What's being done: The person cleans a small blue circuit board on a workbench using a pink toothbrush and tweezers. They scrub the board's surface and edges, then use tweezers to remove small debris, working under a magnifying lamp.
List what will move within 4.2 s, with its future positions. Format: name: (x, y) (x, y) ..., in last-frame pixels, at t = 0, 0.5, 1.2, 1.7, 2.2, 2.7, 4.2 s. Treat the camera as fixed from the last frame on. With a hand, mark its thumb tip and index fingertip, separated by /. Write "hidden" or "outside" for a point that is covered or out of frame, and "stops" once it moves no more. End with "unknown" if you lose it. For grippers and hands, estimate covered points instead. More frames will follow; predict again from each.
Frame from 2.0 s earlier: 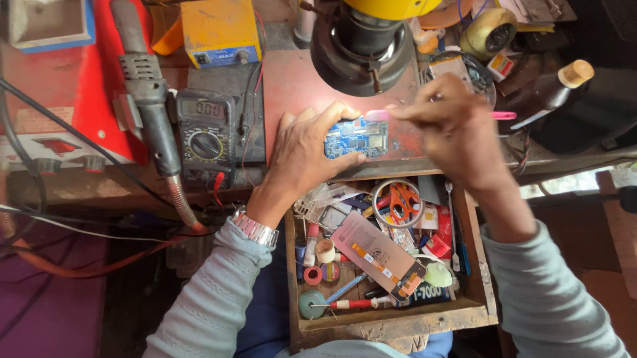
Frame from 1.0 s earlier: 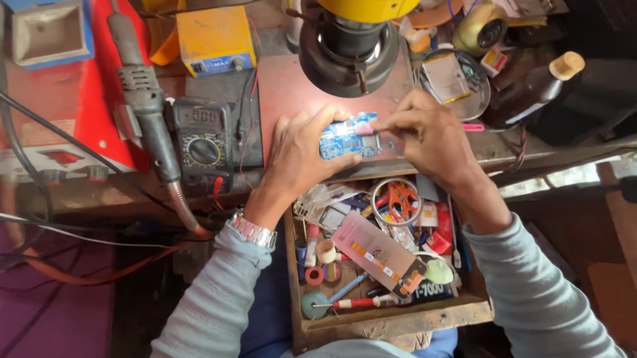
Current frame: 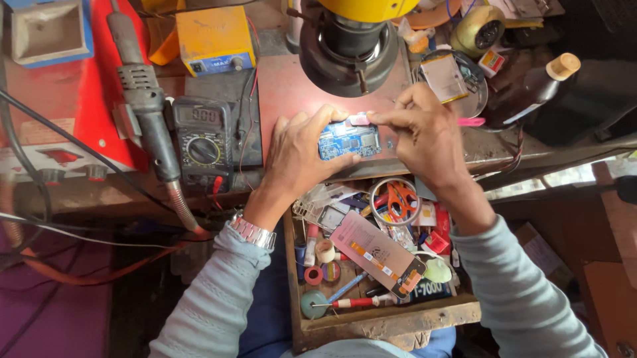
pink toothbrush: (417, 120) (432, 127) (410, 113) (390, 129) (409, 147) (417, 150) (397, 142)
left hand: (359, 160)/(343, 119) (352, 160)/(338, 116) (335, 162)/(312, 131) stops
right hand: (408, 128)/(383, 119) (392, 126)/(382, 111) (376, 117)/(355, 111) (368, 130)/(352, 121) (393, 153)/(364, 149) (396, 158)/(375, 153) (374, 147)/(348, 135)

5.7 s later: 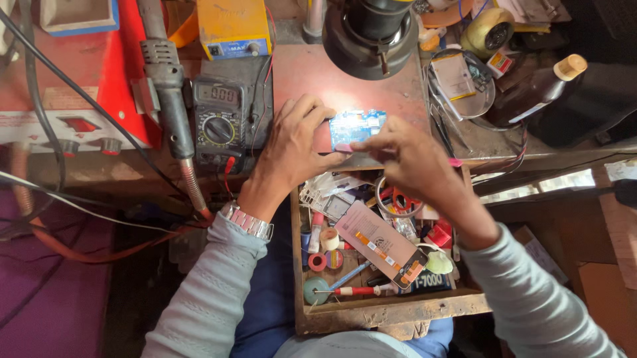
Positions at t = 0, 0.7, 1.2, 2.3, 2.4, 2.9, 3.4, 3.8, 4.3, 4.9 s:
pink toothbrush: (399, 155) (439, 125) (422, 157) (414, 148) (414, 144) (392, 159) (401, 153) (409, 144) (413, 145) (425, 139)
left hand: (342, 156)/(334, 114) (345, 154)/(333, 114) (362, 159)/(354, 109) (357, 155)/(348, 107) (358, 157)/(345, 107) (358, 154)/(341, 113) (355, 151)/(337, 114) (358, 152)/(339, 114) (357, 154)/(339, 117) (361, 151)/(344, 108)
right hand: (382, 154)/(356, 146) (423, 120)/(417, 102) (400, 153)/(400, 143) (402, 135)/(403, 110) (406, 137)/(403, 105) (384, 158)/(368, 127) (389, 149)/(371, 121) (399, 133)/(383, 109) (402, 139)/(381, 115) (411, 126)/(401, 102)

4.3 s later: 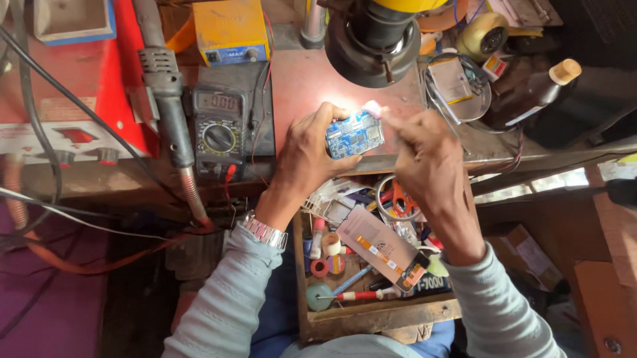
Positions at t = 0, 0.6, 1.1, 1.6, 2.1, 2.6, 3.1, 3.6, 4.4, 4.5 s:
small blue circuit board: (354, 133) (356, 125) (357, 112) (362, 117) (363, 124) (364, 123) (361, 124) (357, 126) (346, 131) (356, 127)
pink toothbrush: (414, 143) (425, 137) (431, 128) (442, 129) (444, 138) (452, 141) (396, 146) (397, 129) (375, 120) (394, 109)
left hand: (358, 153)/(340, 117) (362, 151)/(345, 109) (355, 130)/(350, 94) (358, 134)/(357, 98) (359, 147)/(354, 98) (353, 149)/(354, 101) (350, 152)/(350, 87) (348, 153)/(335, 71) (347, 153)/(336, 135) (347, 154)/(337, 135)
right hand: (402, 138)/(381, 114) (411, 125)/(401, 101) (406, 121)/(398, 105) (421, 124)/(408, 106) (419, 132)/(412, 117) (424, 136)/(414, 122) (385, 152)/(357, 138) (383, 128)/(364, 111) (365, 122)/(339, 109) (378, 111)/(356, 94)

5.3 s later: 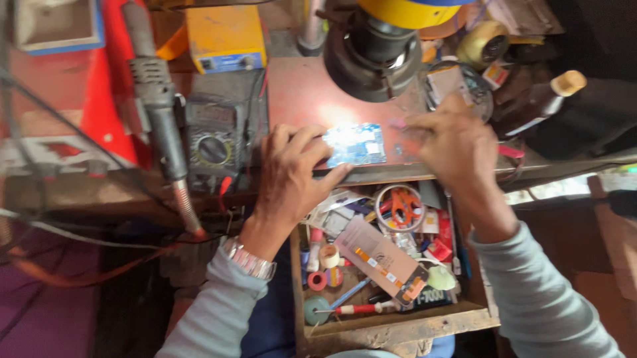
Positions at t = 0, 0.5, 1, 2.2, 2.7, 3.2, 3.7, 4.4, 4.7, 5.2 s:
small blue circuit board: (354, 145) (353, 146) (358, 144) (357, 145) (356, 143) (356, 142) (357, 143) (365, 142) stops
pink toothbrush: (457, 138) (455, 144) (442, 163) (423, 136) (419, 140) (419, 161) (419, 161) (438, 155) (447, 172) (431, 158)
left hand: (347, 171)/(329, 159) (346, 172)/(329, 157) (349, 182)/(334, 153) (348, 169)/(329, 155) (347, 167)/(329, 153) (342, 174)/(330, 152) (347, 171)/(330, 153) (365, 164)/(339, 150) (365, 163)/(348, 133) (363, 165)/(358, 114)
right hand: (400, 142)/(399, 121) (412, 138)/(401, 126) (409, 163)/(388, 147) (392, 135)/(376, 123) (390, 145)/(373, 134) (394, 165)/(364, 154) (390, 161)/(363, 152) (420, 150)/(411, 132) (423, 166)/(411, 149) (414, 149)/(421, 123)

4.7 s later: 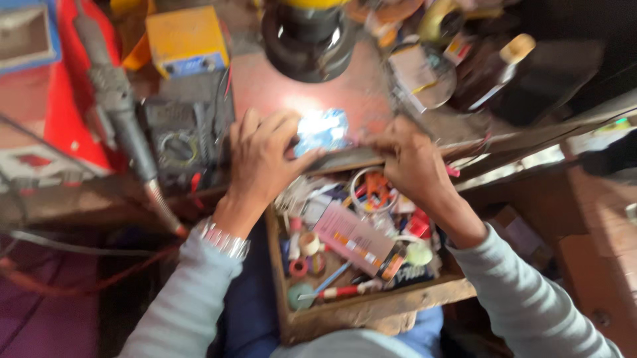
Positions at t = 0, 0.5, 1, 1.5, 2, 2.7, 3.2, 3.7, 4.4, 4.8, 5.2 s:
pink toothbrush: (403, 156) (386, 145) (376, 159) (373, 158) (358, 131) (350, 120) (350, 127) (364, 127) (384, 109) (392, 107) (404, 111)
left hand: (322, 155)/(301, 128) (320, 157)/(306, 108) (322, 132)/(309, 102) (316, 152)/(277, 101) (306, 160)/(288, 121) (304, 157)/(291, 131) (305, 156)/(287, 133) (306, 156)/(301, 125) (315, 161)/(298, 133) (314, 161)/(299, 111) (313, 163)/(302, 117)
right hand: (380, 153)/(367, 138) (368, 137)/(374, 112) (353, 153)/(365, 154) (347, 153)/(354, 107) (340, 128)/(326, 115) (320, 130)/(307, 113) (332, 127)/(307, 117) (344, 126)/(329, 115) (363, 109)/(345, 100) (365, 107)/(353, 97) (380, 112)/(360, 104)

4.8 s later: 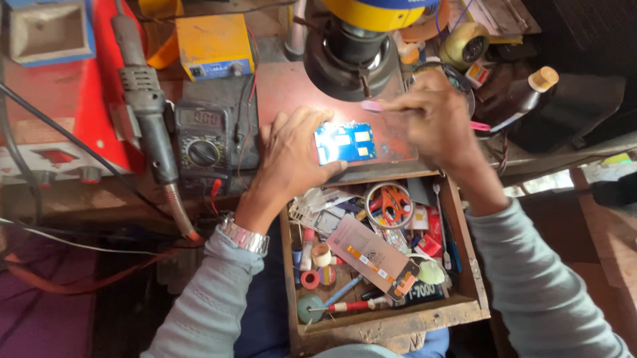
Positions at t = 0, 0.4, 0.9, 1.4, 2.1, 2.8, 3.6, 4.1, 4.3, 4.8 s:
small blue circuit board: (345, 143) (344, 144) (346, 141) (346, 142) (334, 135) (340, 141) (349, 137) (357, 135) (358, 139) (350, 134)
pink toothbrush: (426, 116) (437, 120) (447, 162) (445, 168) (424, 142) (408, 154) (416, 138) (421, 139) (422, 142) (405, 137)
left hand: (342, 166)/(331, 115) (341, 169)/(334, 122) (345, 166)/(336, 122) (343, 167)/(334, 122) (329, 162)/(322, 113) (334, 167)/(330, 120) (335, 165)/(333, 114) (332, 158)/(329, 116) (328, 144)/(325, 125) (329, 142)/(321, 133)
right hand: (397, 114)/(386, 104) (410, 120)/(391, 111) (416, 161)/(402, 156) (415, 166)/(394, 158) (408, 144)/(412, 124) (367, 163)/(372, 121) (376, 153)/(374, 116) (383, 148)/(384, 116) (383, 151)/(386, 117) (385, 128)/(376, 106)

